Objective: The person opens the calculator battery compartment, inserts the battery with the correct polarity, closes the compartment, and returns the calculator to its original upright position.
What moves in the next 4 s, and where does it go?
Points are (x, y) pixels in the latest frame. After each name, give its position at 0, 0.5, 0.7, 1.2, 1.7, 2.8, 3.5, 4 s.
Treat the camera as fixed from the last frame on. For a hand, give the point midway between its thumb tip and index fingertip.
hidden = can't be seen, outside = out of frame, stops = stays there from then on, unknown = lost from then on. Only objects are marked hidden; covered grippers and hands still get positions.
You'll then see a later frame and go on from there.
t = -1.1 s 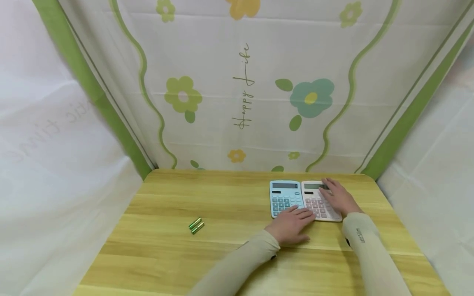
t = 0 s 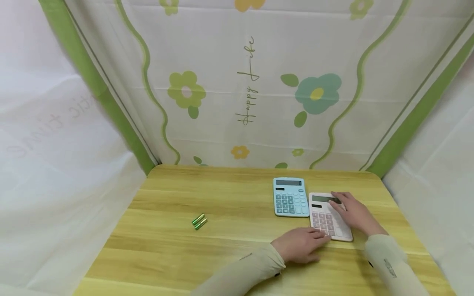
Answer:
pink calculator: (330, 216) (327, 231) (324, 235) (313, 240) (290, 242) (267, 239) stops
left hand: (329, 251) (320, 260) (314, 261) (299, 266) (277, 262) (251, 258) (250, 243) (250, 242)
right hand: (332, 198) (339, 214) (340, 220) (329, 226) (301, 225) (274, 220) (280, 238) (280, 240)

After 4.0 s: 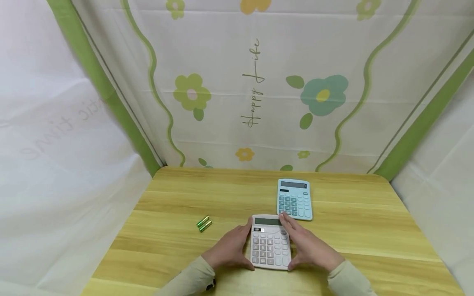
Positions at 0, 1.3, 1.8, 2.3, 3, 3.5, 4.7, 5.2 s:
left hand: (254, 245) (261, 237) (268, 236) (272, 239) (275, 238) (275, 238) (276, 243) (276, 245)
right hand: (284, 243) (281, 245) (278, 245) (278, 245) (278, 243) (283, 225) (277, 224) (281, 225)

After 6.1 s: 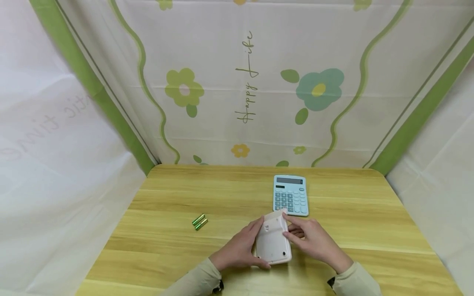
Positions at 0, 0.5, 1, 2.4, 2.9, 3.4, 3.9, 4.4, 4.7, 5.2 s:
right hand: (284, 227) (284, 229) (286, 231) (289, 237) (289, 236) (289, 236) (289, 237) (283, 234) (275, 234) (272, 232)

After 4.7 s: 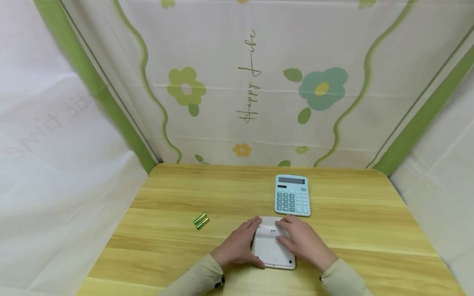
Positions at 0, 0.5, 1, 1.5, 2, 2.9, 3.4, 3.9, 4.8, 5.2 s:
pink battery cover: (272, 227) (272, 227) (270, 226) (271, 227) (271, 226) (270, 225) (270, 222) (271, 222) (282, 218) (293, 218)
right hand: (277, 234) (273, 232) (273, 232) (273, 232) (273, 233) (271, 230) (270, 230) (270, 230) (282, 221) (293, 222)

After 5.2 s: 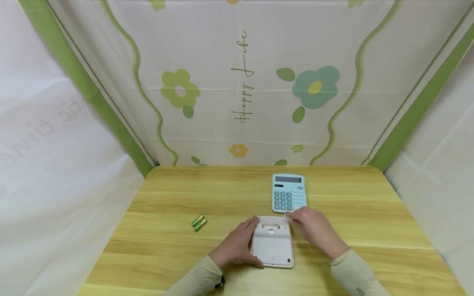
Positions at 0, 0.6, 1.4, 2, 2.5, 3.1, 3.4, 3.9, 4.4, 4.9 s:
pink battery cover: (290, 217) (301, 222) (306, 226) (307, 226) hidden hidden hidden hidden hidden hidden
right hand: (290, 221) (304, 222) (308, 228) (309, 228) (303, 224) (283, 234) stops

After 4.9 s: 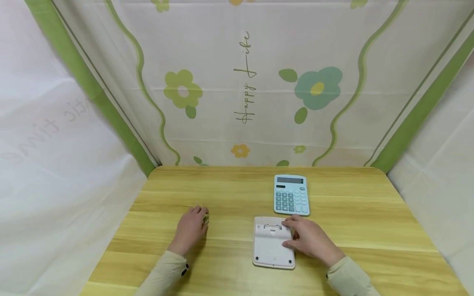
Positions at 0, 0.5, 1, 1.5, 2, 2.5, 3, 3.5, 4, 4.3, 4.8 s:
green and gold battery: (206, 221) (206, 221) (202, 220) (206, 219) (220, 214) (232, 213) (234, 216) (232, 212) (232, 213) (242, 222) (258, 224)
left hand: (206, 222) (205, 225) (203, 223) (205, 221) (222, 217) (234, 218) (236, 221) (232, 210) (231, 212) (241, 222) (256, 227)

